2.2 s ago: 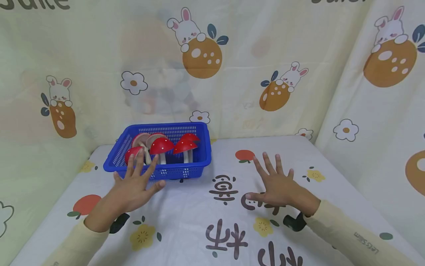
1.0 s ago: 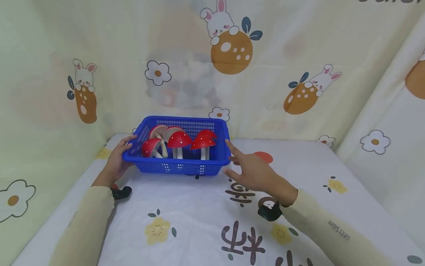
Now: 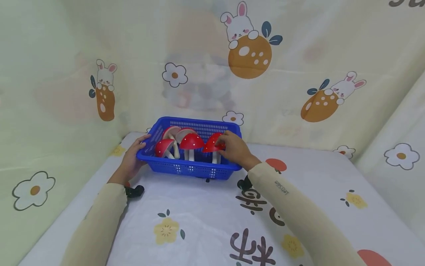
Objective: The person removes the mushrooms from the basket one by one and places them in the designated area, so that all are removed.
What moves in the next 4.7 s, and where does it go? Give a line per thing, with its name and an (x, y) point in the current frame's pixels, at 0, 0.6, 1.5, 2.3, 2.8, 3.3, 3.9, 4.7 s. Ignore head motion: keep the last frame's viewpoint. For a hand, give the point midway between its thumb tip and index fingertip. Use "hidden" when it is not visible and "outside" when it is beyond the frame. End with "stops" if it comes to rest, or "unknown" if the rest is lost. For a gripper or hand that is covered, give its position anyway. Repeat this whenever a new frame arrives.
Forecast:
red-capped toy mushroom: (214, 149) (218, 144) (258, 145) (254, 150) (261, 154) stops
red-capped toy mushroom: (191, 145) (191, 145) (191, 145) (191, 145) (191, 145) (191, 145) (197, 147) (203, 152)
right hand: (224, 148) (232, 138) (270, 142) (262, 145) (219, 145) (213, 151) (214, 150) (217, 145)

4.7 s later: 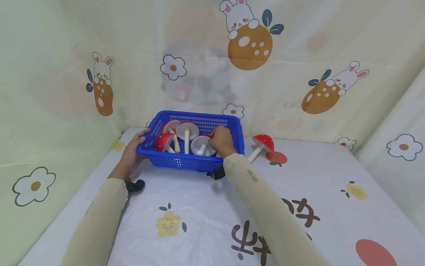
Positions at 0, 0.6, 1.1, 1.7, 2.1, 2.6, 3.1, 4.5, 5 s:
red-capped toy mushroom: (203, 146) (203, 138) (264, 119) (294, 147) (290, 149) (293, 154) stops
red-capped toy mushroom: (219, 140) (219, 140) (219, 140) (219, 140) (219, 140) (219, 140) (219, 140) (217, 136) (233, 115)
right hand: (217, 139) (221, 128) (281, 113) (305, 143) (299, 147) (284, 143) (242, 133) (232, 130) (251, 112)

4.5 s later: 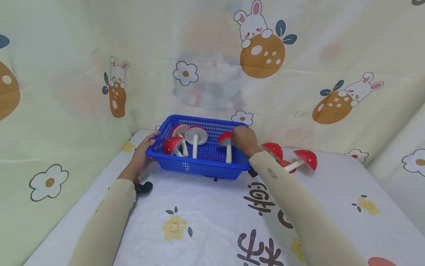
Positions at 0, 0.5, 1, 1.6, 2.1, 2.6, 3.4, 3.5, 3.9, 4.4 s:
red-capped toy mushroom: (228, 142) (244, 122) (304, 130) (335, 157) (331, 164) stops
right hand: (241, 136) (260, 119) (318, 126) (348, 155) (344, 164) (335, 163) (238, 112) (229, 114) (211, 122) (210, 132)

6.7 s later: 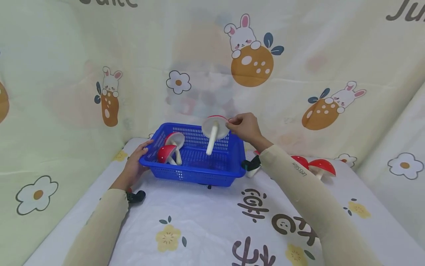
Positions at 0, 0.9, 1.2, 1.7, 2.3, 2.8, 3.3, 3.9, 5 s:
red-capped toy mushroom: (215, 129) (240, 140) (250, 148) (265, 164) (262, 177) stops
right hand: (234, 126) (258, 141) (268, 149) (282, 162) (278, 175) (282, 178) (276, 153) (203, 132) (176, 150)

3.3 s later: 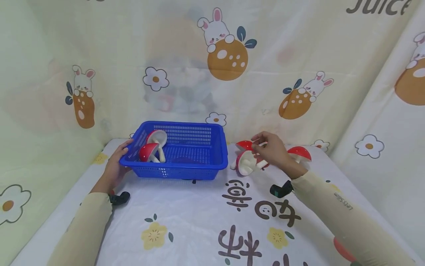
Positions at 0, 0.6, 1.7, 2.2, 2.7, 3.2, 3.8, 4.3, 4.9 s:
red-capped toy mushroom: (149, 153) (149, 153) (146, 153) (146, 149) (154, 140) (160, 131) (177, 128) (197, 140) (229, 148)
right hand: (255, 144) (183, 128) (157, 148) (160, 142) (170, 134) (180, 126) (200, 125) (219, 133) (251, 144)

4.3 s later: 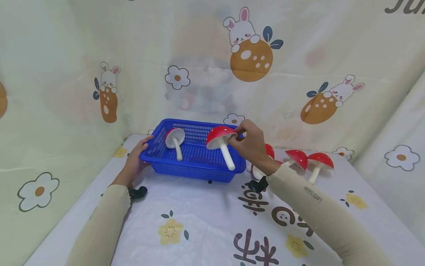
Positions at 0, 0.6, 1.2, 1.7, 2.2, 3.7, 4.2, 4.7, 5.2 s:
red-capped toy mushroom: (222, 140) (255, 150) (280, 160) (296, 163) (295, 171) (287, 175) stops
right hand: (240, 134) (272, 147) (296, 157) (309, 164) (306, 171) (209, 128) (181, 133) (185, 135) (187, 130)

